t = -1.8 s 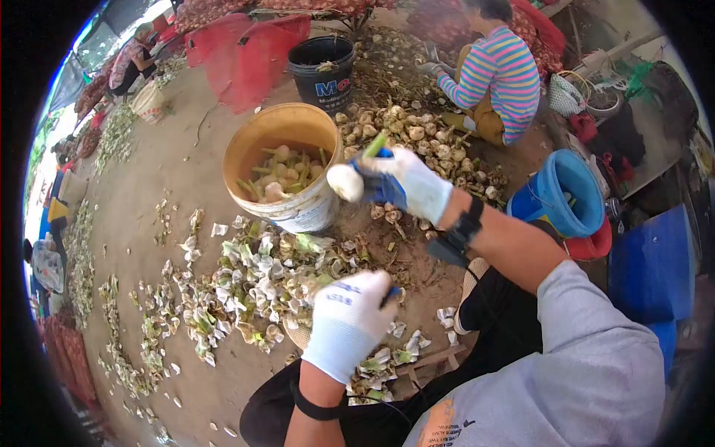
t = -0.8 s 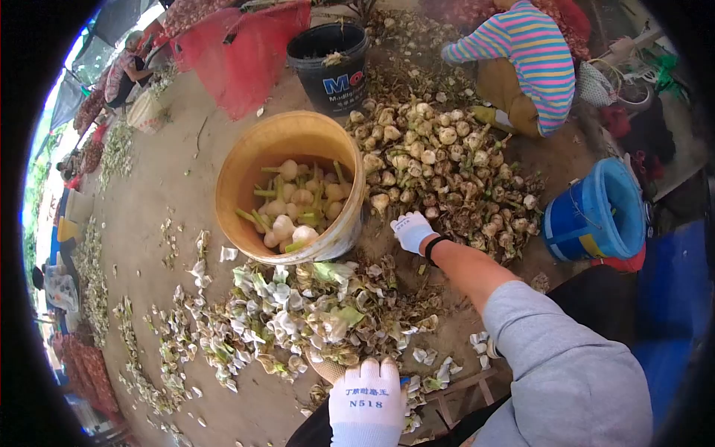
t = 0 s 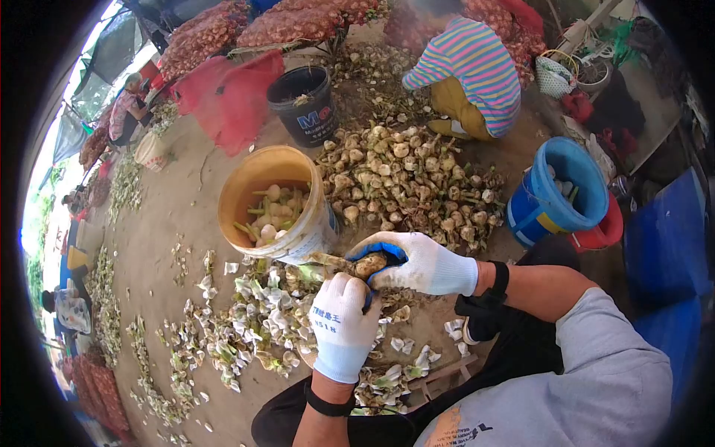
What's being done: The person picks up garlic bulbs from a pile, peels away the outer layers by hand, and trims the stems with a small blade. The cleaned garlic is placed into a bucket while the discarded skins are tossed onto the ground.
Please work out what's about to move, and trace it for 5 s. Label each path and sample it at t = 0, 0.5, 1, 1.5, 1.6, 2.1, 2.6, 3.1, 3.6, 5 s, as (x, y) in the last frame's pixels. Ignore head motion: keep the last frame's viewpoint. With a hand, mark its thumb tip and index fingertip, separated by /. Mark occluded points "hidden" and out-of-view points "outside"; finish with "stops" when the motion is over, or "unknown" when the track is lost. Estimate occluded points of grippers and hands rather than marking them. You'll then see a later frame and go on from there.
small blue-handled knife: (368, 299) (365, 284) (343, 291) (349, 297) (346, 298) (338, 303) (335, 309) (333, 315) (331, 320) (341, 294)
garlic bulb with slender stem: (370, 265) (362, 259) (359, 267) (359, 264) (357, 264) (351, 270) (357, 273) (352, 258) (359, 276) (361, 273)
left hand: (370, 296)/(361, 295) (364, 293)/(356, 299) (324, 265)/(326, 263) (342, 278)/(341, 273) (335, 277)/(335, 269) (327, 284)/(324, 273) (326, 284)/(320, 270) (331, 274)/(326, 259) (343, 296)/(328, 279) (350, 292)/(341, 281)
right hand: (372, 286)/(354, 257) (364, 273)/(346, 246) (362, 284)/(342, 255) (360, 279)/(350, 252) (358, 278)/(348, 252) (352, 285)/(342, 255) (355, 253)/(345, 262) (355, 278)/(347, 234) (371, 267)/(343, 271) (367, 292)/(348, 266)

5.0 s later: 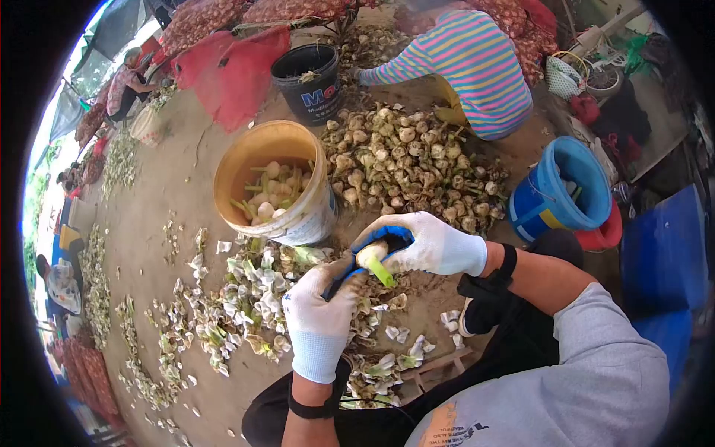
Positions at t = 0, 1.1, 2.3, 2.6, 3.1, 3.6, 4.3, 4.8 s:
small blue-handled knife: (349, 276) (344, 272) (344, 272) (340, 278) (332, 276) (332, 280) (330, 281) (343, 272)
garlic bulb with slender stem: (372, 254) (340, 243) (352, 253) (353, 259) (351, 252) (353, 257) (352, 259) (362, 254)
left hand: (359, 273)/(349, 261) (349, 274)/(341, 265) (348, 271)/(333, 257) (348, 275)/(339, 266) (338, 273)/(334, 262) (343, 278)/(331, 270) (334, 278)/(335, 278) (343, 270)/(344, 266)
right hand: (378, 275)/(357, 245) (355, 264)/(342, 229) (371, 255)/(354, 242) (378, 261)/(354, 256) (378, 252)/(360, 243) (374, 263)/(361, 258) (369, 264)/(363, 253) (384, 242)/(380, 231)

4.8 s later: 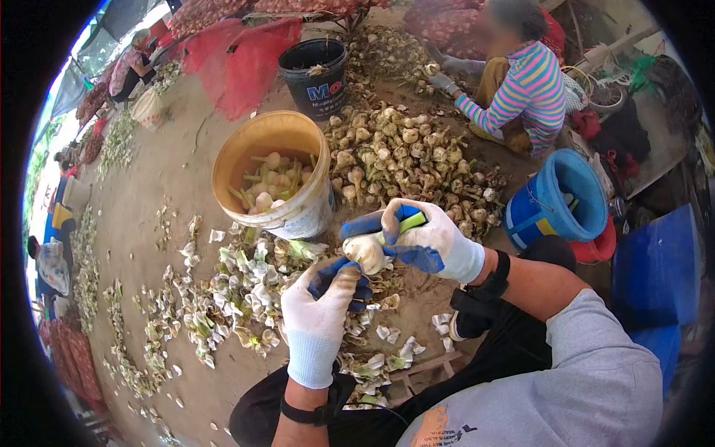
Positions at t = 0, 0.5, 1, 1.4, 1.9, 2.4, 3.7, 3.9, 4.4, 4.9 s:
small blue-handled knife: (347, 269) (335, 277) (331, 268) (344, 278) (358, 289) (301, 281) (341, 303) (351, 309) hidden hidden
garlic bulb with slender stem: (364, 253) (357, 258) (375, 246) (374, 255) (374, 268) (394, 261) (280, 206) (280, 206) (280, 206) hidden
garlic bulb with long thick stem: hidden hidden hidden hidden hidden hidden (386, 212) (391, 221) (387, 258) (373, 265)
left hand: (348, 267)/(348, 263) (340, 275)/(344, 270) (329, 263)/(323, 263) (351, 280)/(341, 258) (358, 291)/(354, 279) (302, 282)/(287, 275) (337, 311)/(328, 308) (343, 317)/(335, 312) (352, 303)/(344, 283) (371, 291)/(369, 244)
right hand: (391, 241)/(387, 230) (381, 269)/(379, 263) (393, 218)/(377, 209) (384, 227)/(363, 228) (369, 240)/(358, 245) (388, 231)/(357, 237) (384, 233)/(382, 223) (391, 246)/(390, 240) (383, 255)/(389, 263) (382, 258)/(380, 268)

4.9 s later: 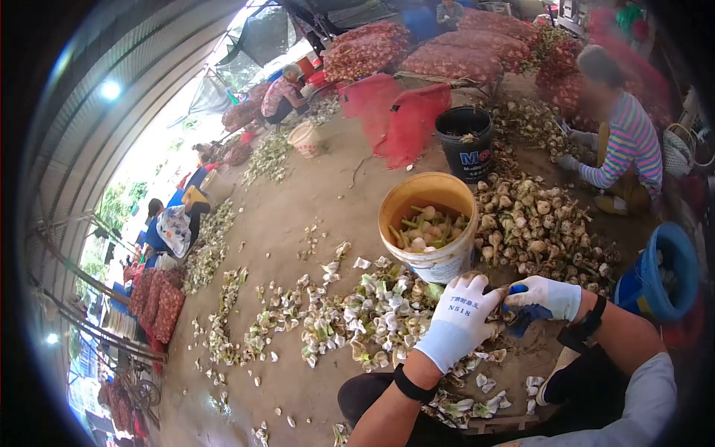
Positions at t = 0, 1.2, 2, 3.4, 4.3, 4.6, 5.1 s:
small blue-handled knife: hidden hidden (499, 312) hidden hidden hidden (488, 301)
garlic bulb with long thick stem: (498, 302) (522, 270) (503, 288) (492, 287) (502, 286) (510, 276) (499, 294)
left hand: (492, 320)/(499, 285) (472, 292)/(480, 278) (501, 309)/(495, 308) (483, 289)/(482, 276) (493, 289)/(487, 278) (445, 287)/(436, 271) (489, 303)/(487, 290)
right hand: (505, 298)/(502, 307) (535, 269)/(526, 257) (511, 301)/(506, 265) (521, 262)/(497, 269) (515, 264)/(506, 260) (520, 269)/(513, 251) (502, 313)/(497, 268)

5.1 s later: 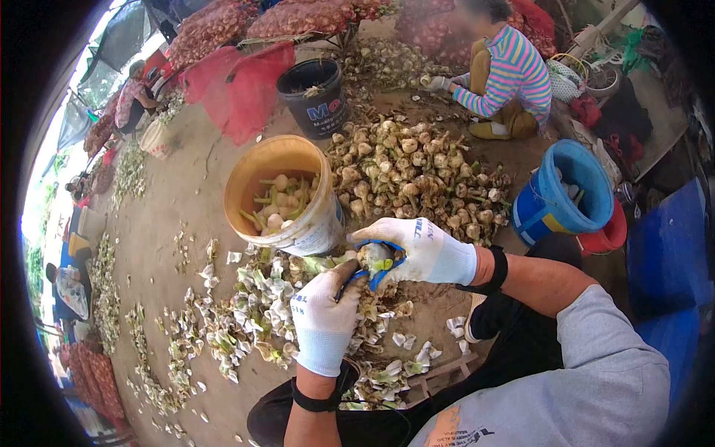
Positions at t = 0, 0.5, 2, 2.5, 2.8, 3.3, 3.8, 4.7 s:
small blue-handled knife: (355, 278) (341, 278) (338, 283) (399, 331) (362, 316) (351, 323) (367, 312) (406, 282)
garlic bulb with long thick stem: (374, 257) (366, 272) (365, 257) (373, 213) (284, 170) (276, 222) stops
garlic bulb with short stem: hidden hidden hidden (388, 240) (388, 240) (397, 234) (374, 236) (399, 259)
left hand: (358, 281)/(350, 265) (347, 278)/(341, 269) (344, 283)/(332, 263) (399, 337)/(394, 331) (360, 321)/(337, 330) (352, 329)/(338, 318) (329, 307)/(316, 303) (400, 289)/(391, 282)
right hand: (378, 289)/(354, 236) (375, 292)/(349, 251) (366, 234)/(351, 230) (380, 200)/(370, 203) (331, 158)/(331, 159) (399, 249)/(397, 239) (375, 231)/(382, 224) (372, 227)/(379, 245)

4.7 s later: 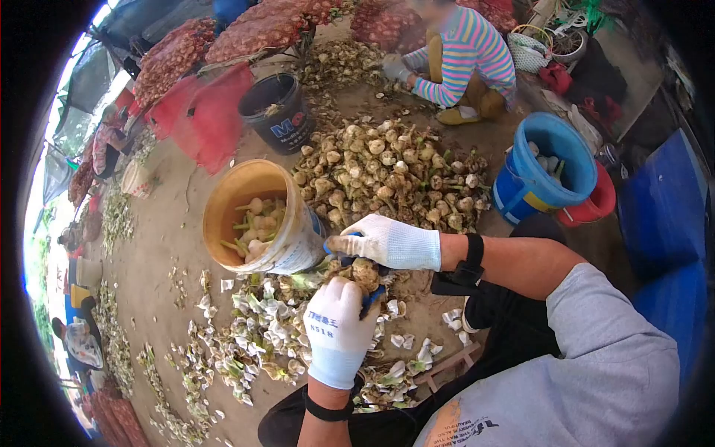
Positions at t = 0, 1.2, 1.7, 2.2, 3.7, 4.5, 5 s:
small blue-handled knife: (374, 296) hidden hidden hidden (310, 312) (315, 304) (293, 310)
garlic bulb with short stem: (363, 274) (331, 275) (325, 268) (322, 268) (323, 292) (320, 291) (306, 287)
left hand: (370, 302)/(358, 299) (306, 278)/(312, 277) (319, 285)/(311, 277) (309, 282)/(304, 276) (312, 313)/(305, 306) (311, 309)/(306, 305) (296, 310)/(293, 307)
right hand: (329, 248)/(346, 261) (337, 294)/(314, 257) (337, 250)/(322, 256) (331, 258)/(317, 257) (331, 304)/(309, 281) (333, 305)/(320, 288) (316, 280)/(310, 270)

